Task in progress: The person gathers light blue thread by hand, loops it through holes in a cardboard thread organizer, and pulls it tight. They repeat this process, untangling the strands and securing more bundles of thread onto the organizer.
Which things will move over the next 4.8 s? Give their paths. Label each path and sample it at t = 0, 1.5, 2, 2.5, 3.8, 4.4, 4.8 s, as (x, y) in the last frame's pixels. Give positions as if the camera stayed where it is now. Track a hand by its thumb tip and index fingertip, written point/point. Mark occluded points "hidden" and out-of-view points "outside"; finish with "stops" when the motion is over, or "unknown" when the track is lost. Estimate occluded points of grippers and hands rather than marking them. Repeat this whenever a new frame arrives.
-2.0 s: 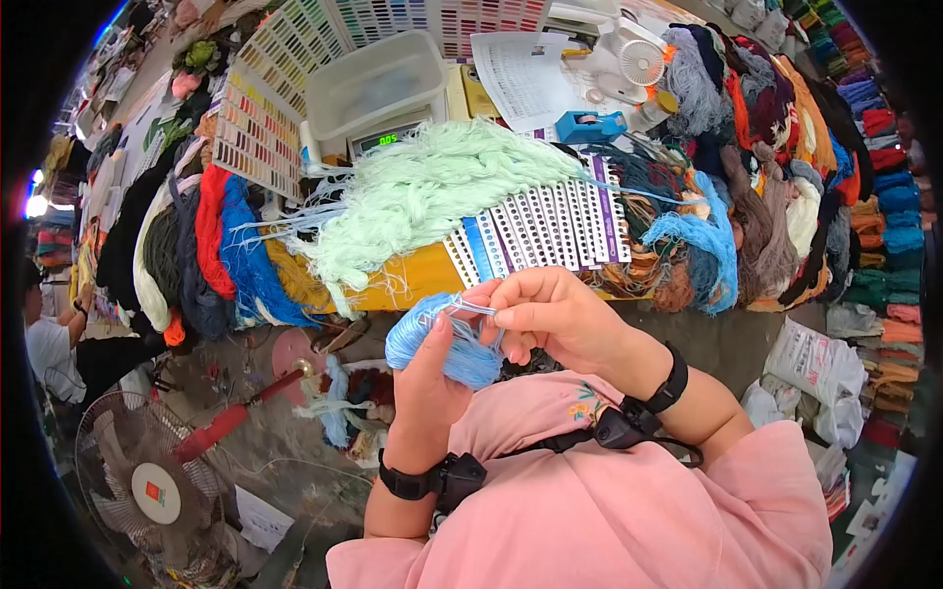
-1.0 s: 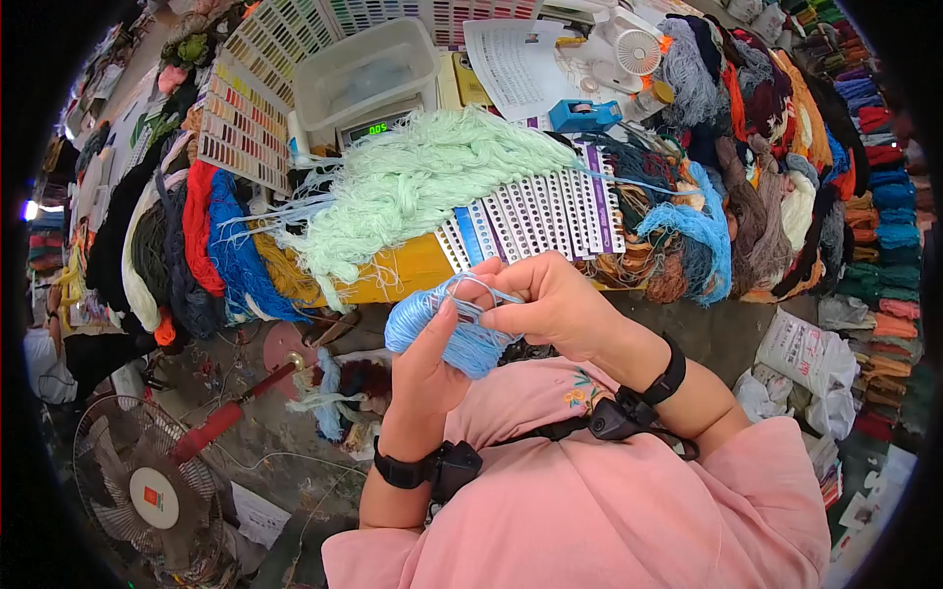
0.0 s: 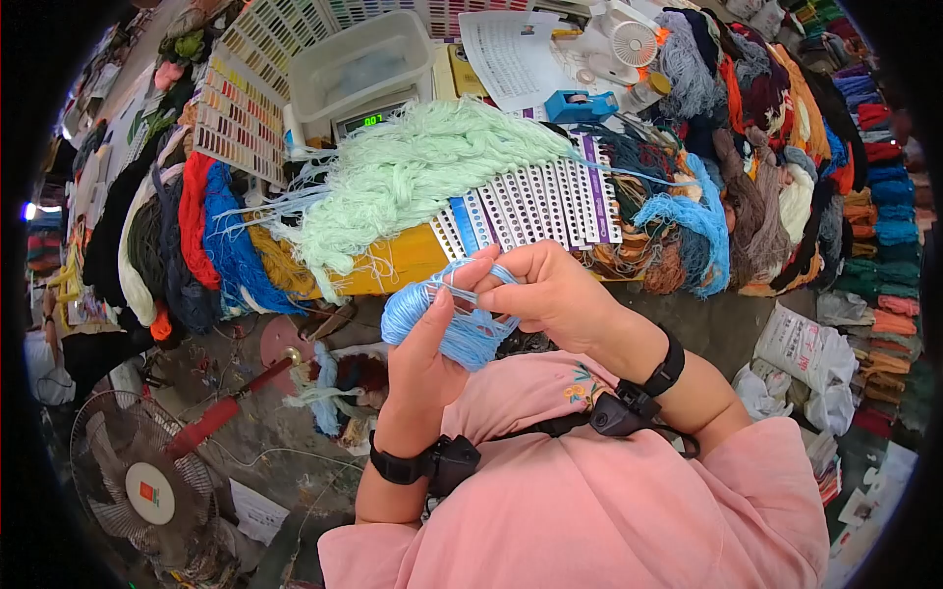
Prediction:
light blue thread skein: (442, 318) (437, 312) (367, 343) (330, 332) (391, 243) (396, 245) (299, 294)
light blue thread bundle: hidden (498, 274) (586, 183) (631, 162) (512, 195) (516, 197) (355, 261)
left hand: (439, 289)/(484, 255) (429, 273)/(454, 270) (297, 391)/(297, 398) (289, 334)/(296, 328) (415, 231)/(418, 232) (419, 234)/(421, 235) (251, 273)/(258, 273)
right hand: (486, 299)/(473, 300) (508, 276)/(503, 281) (668, 120)/(666, 122) (643, 115)/(636, 113) (441, 235)/(436, 217) (434, 221)/(437, 214) (432, 234)/(431, 213)

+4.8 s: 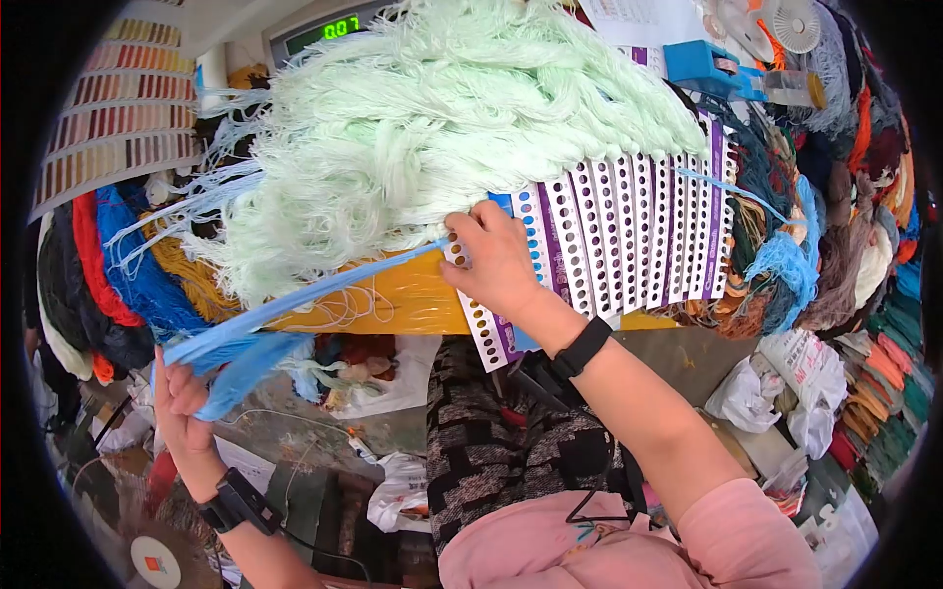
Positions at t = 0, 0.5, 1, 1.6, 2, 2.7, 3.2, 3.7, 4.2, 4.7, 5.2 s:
light blue thread skein: (236, 368) (322, 484) outside outside outside outside outside outside outside outside outside
light blue thread bundle: (317, 290) (251, 274) stops
left hand: (159, 355)/(168, 357) (302, 476)/(350, 434) outside outside outside outside outside unknown
right hand: (451, 263)/(452, 226) (438, 384)/(441, 373) outside outside unknown

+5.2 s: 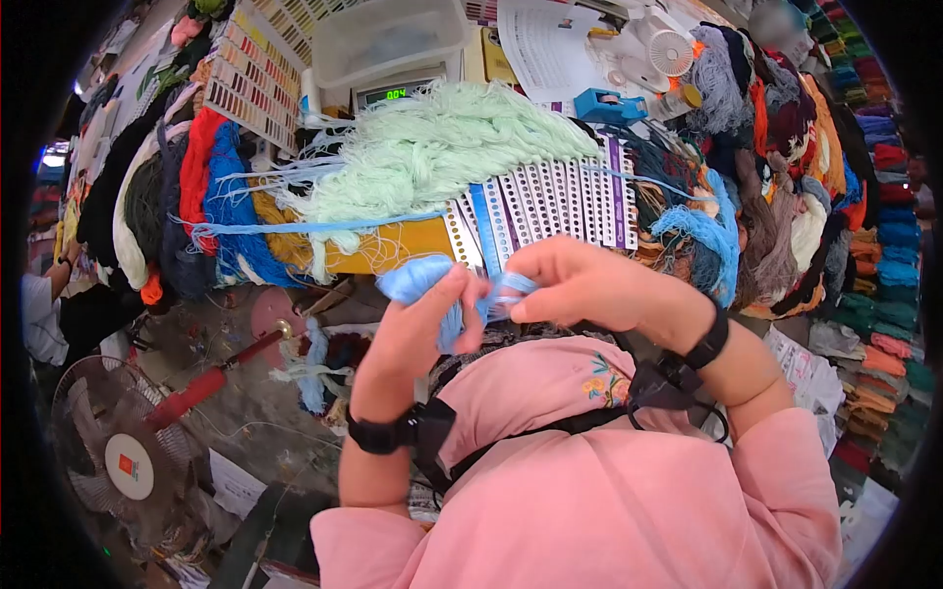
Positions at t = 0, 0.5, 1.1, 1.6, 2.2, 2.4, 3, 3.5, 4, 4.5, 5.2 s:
light blue thread skein: (424, 287) (347, 346) (408, 225) (417, 212) (409, 216) (408, 217) (426, 210) (316, 266) (339, 293) (335, 278) (360, 268)
light blue thread bundle: (508, 287) (599, 203) (564, 175) (558, 187) (560, 188) (556, 189) (554, 192) (363, 244) (333, 230) stops
left hand: (430, 266)/(444, 297) (261, 405)/(261, 408) (445, 206)/(446, 209) (454, 205)/(457, 205) (437, 205)/(438, 208) (435, 206)/(437, 210) (454, 205)/(459, 204) (275, 233)/(279, 240) (319, 304)/(328, 300) (333, 270)/(355, 253) (382, 243)/(416, 225)
right hand: (528, 295)/(520, 297) (707, 126)/(710, 135) (475, 194)/(476, 192) (466, 226)/(464, 197) (467, 223)/(465, 198) (466, 225)/(463, 199) (470, 210)/(468, 195) (459, 214)/(461, 193) (462, 183)/(455, 182) (390, 173)/(387, 167) (429, 249)/(422, 255)

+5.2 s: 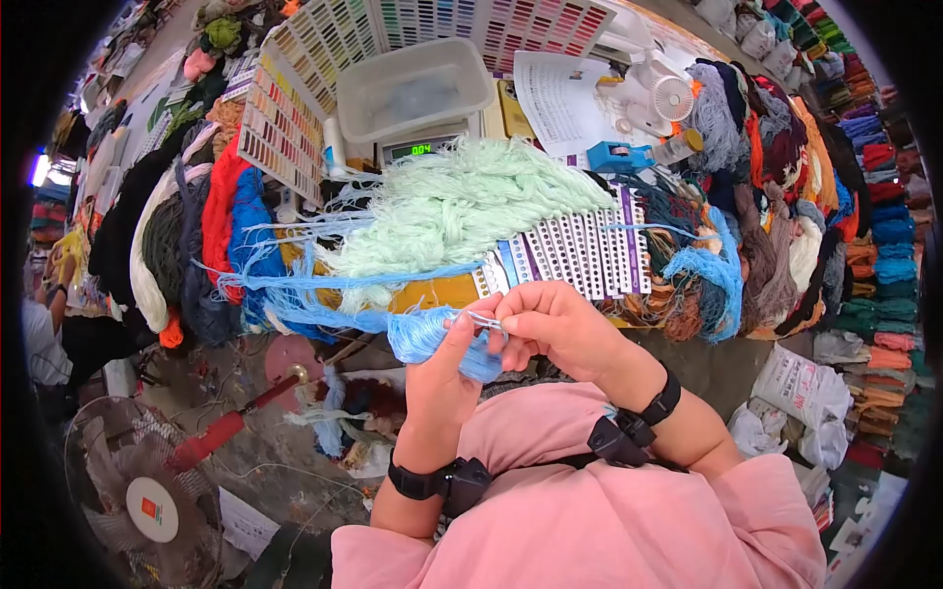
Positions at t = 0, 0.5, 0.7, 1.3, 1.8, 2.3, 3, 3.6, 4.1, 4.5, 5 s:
light blue thread skein: (439, 340) (433, 350) (427, 355) (429, 353) (429, 352) (431, 348) (415, 338) (337, 349) (464, 272) (463, 263) (460, 263)
light blue thread bundle: hidden hidden hidden (476, 299) (466, 299) (478, 306) (557, 289) (650, 214) (574, 208) (570, 221) (575, 226)
left hand: (461, 319)/(487, 300) (441, 330)/(472, 294) (436, 334)/(468, 295) (418, 324)/(457, 301) (417, 321)/(462, 296) (404, 314)/(463, 293) (364, 316)/(369, 326) (338, 341)/(343, 334) (499, 262)/(499, 265) (494, 256)/(496, 256) (482, 256)/(483, 256)
right hand: (505, 324)/(499, 330) (469, 325)/(470, 338) (466, 331)/(466, 343) (481, 323)/(470, 322) (462, 327)/(467, 335) (466, 338)/(448, 326) (620, 265)/(613, 269) (668, 172)/(662, 168) (514, 252)/(514, 244) (504, 272)/(502, 251) (506, 268)/(505, 248)

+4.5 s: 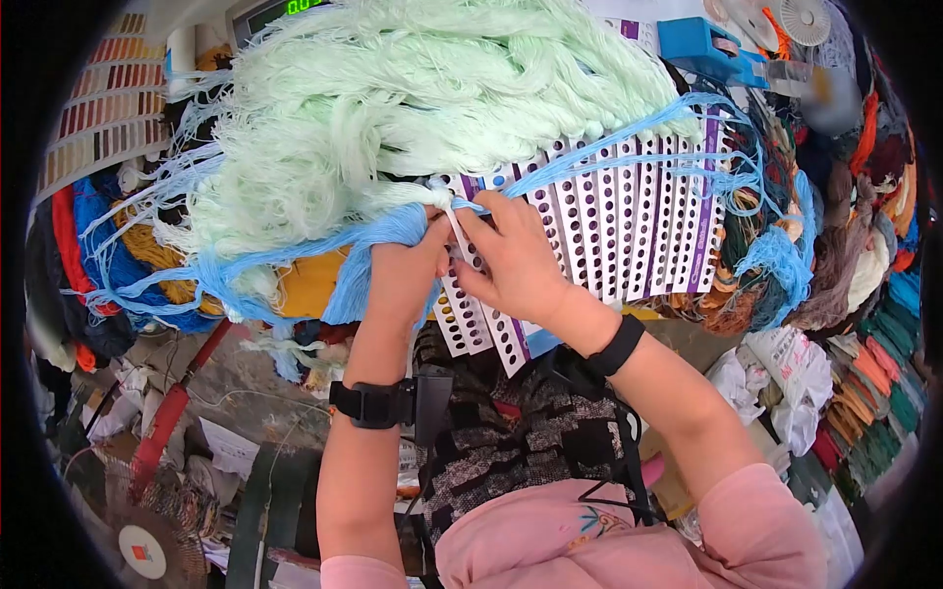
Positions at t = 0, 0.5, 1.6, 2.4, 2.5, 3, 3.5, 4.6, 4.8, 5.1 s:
light blue thread skein: (380, 240) (372, 241) (171, 441) outside outside hidden hidden hidden hidden hidden
light blue thread bundle: (611, 141) (617, 151) (251, 254) stops
white and purple punched thread card: (489, 290) (493, 281) (487, 286) (513, 302) stops
left hand: (447, 220)/(452, 218) (420, 221)/(424, 217) (136, 429)/(155, 396) unknown
right hand: (468, 257)/(465, 213) (471, 247)/(472, 205) (458, 252)/(464, 206) outside outside unknown

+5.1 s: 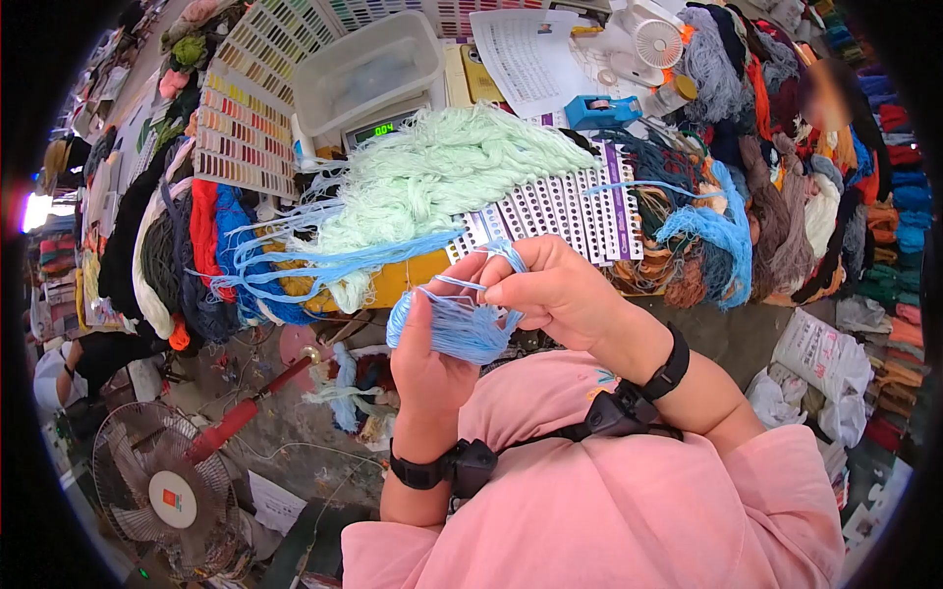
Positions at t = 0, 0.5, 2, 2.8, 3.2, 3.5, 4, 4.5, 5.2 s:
light blue thread skein: (451, 324) (451, 320) (451, 325) (449, 283) (376, 369) (362, 335) (457, 227) (456, 224) (449, 215)
light blue thread bundle: (504, 256) (498, 272) (499, 281) (530, 285) (611, 221) (695, 166) (571, 159) (563, 168) (559, 166)
left hand: (419, 290)/(467, 257) (440, 284)/(467, 270) (405, 289)/(479, 271) (476, 269)/(475, 295) (294, 396)/(298, 400) (317, 312)/(322, 310) (495, 221)/(490, 223) (490, 215)/(493, 214) (471, 211)/(479, 202)
right hand: (495, 296)/(489, 296) (479, 309)/(466, 299) (488, 320)/(472, 311) (561, 296)/(562, 295) (725, 145)/(727, 152) (692, 139)/(686, 131) (510, 209)/(507, 198) (501, 229)/(498, 208) (497, 212)/(499, 205)

